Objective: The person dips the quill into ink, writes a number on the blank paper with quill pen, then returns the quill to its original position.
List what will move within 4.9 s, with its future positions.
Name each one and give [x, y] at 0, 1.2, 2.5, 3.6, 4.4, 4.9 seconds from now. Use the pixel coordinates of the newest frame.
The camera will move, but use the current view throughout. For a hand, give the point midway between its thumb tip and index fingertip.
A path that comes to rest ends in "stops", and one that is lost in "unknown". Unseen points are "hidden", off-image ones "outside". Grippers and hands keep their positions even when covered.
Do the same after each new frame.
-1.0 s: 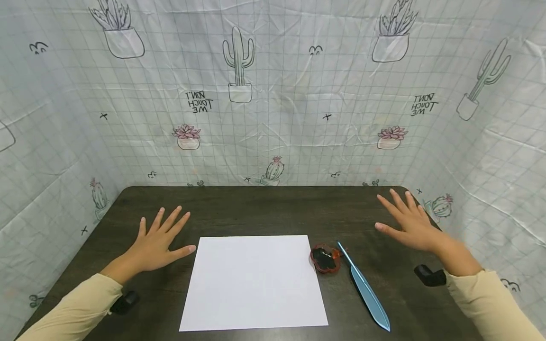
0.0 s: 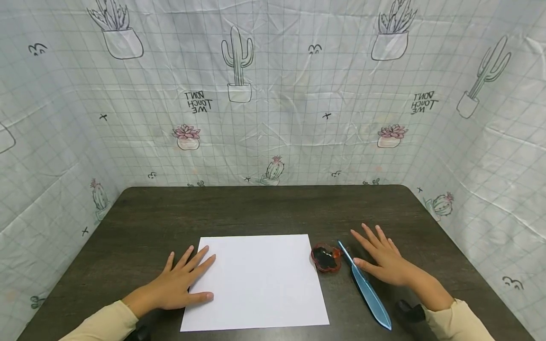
blue feather quill pen: [366, 286] [366, 286] [366, 287] [361, 255] [397, 234] [392, 241]
right hand: [361, 244] [354, 256] [351, 255] [366, 225] [366, 227] [358, 237]

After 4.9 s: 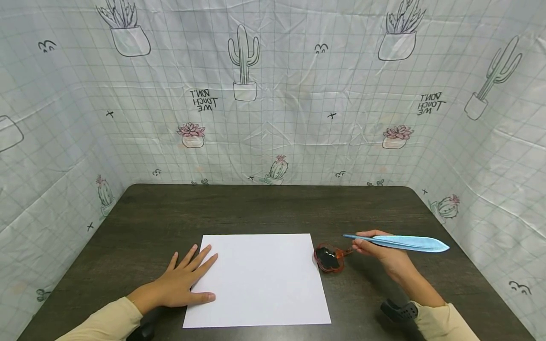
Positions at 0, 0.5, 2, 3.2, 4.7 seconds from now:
blue feather quill pen: [397, 242] [381, 241] [364, 240] [362, 241] [342, 230]
right hand: [362, 238] [353, 248] [344, 254] [342, 254] [318, 238]

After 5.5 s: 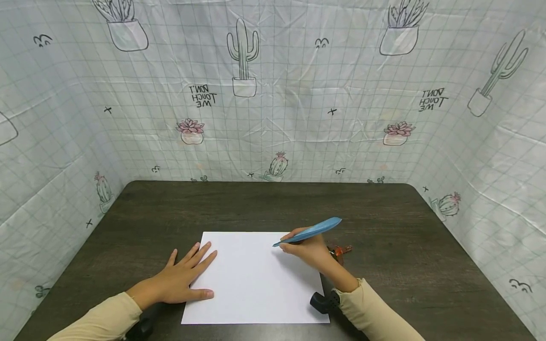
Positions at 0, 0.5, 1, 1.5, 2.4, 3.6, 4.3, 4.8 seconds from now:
blue feather quill pen: [309, 232] [301, 232] [298, 232] [297, 233] [287, 240] [283, 256] [291, 261] [301, 257]
right hand: [290, 242] [286, 243] [284, 243] [283, 243] [274, 251] [268, 270] [279, 279] [289, 274]

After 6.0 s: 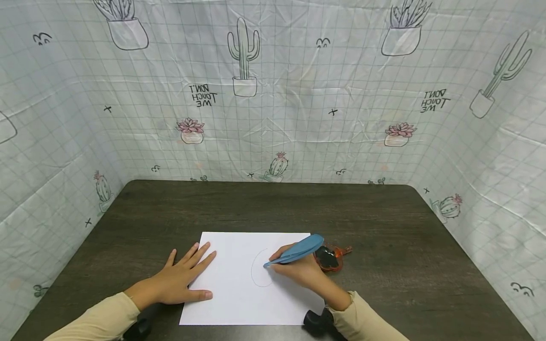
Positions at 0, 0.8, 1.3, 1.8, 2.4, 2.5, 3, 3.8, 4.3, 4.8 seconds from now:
blue feather quill pen: [294, 252] [285, 258] [284, 262] [284, 263] [295, 251] [301, 246] [345, 223] [397, 219] [406, 223] [399, 228]
right hand: [280, 263] [271, 271] [269, 274] [270, 274] [276, 259] [281, 253] [318, 225] [365, 213] [375, 212] [378, 214]

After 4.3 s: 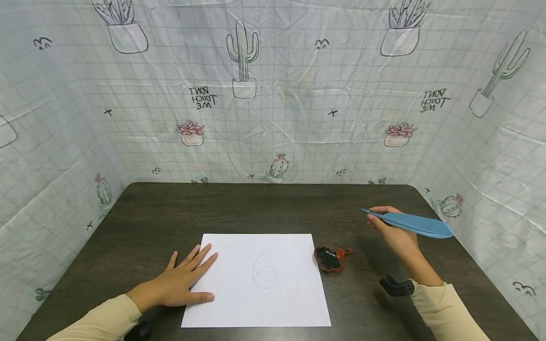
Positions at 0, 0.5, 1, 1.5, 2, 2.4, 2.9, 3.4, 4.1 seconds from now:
blue feather quill pen: [407, 223] [400, 228] [377, 238] [365, 239] [368, 246] [368, 260] [371, 273] [375, 283] hidden
right hand: [375, 213] [379, 214] [381, 214] [382, 212] [375, 217] [366, 231] [363, 246] [362, 255] unknown

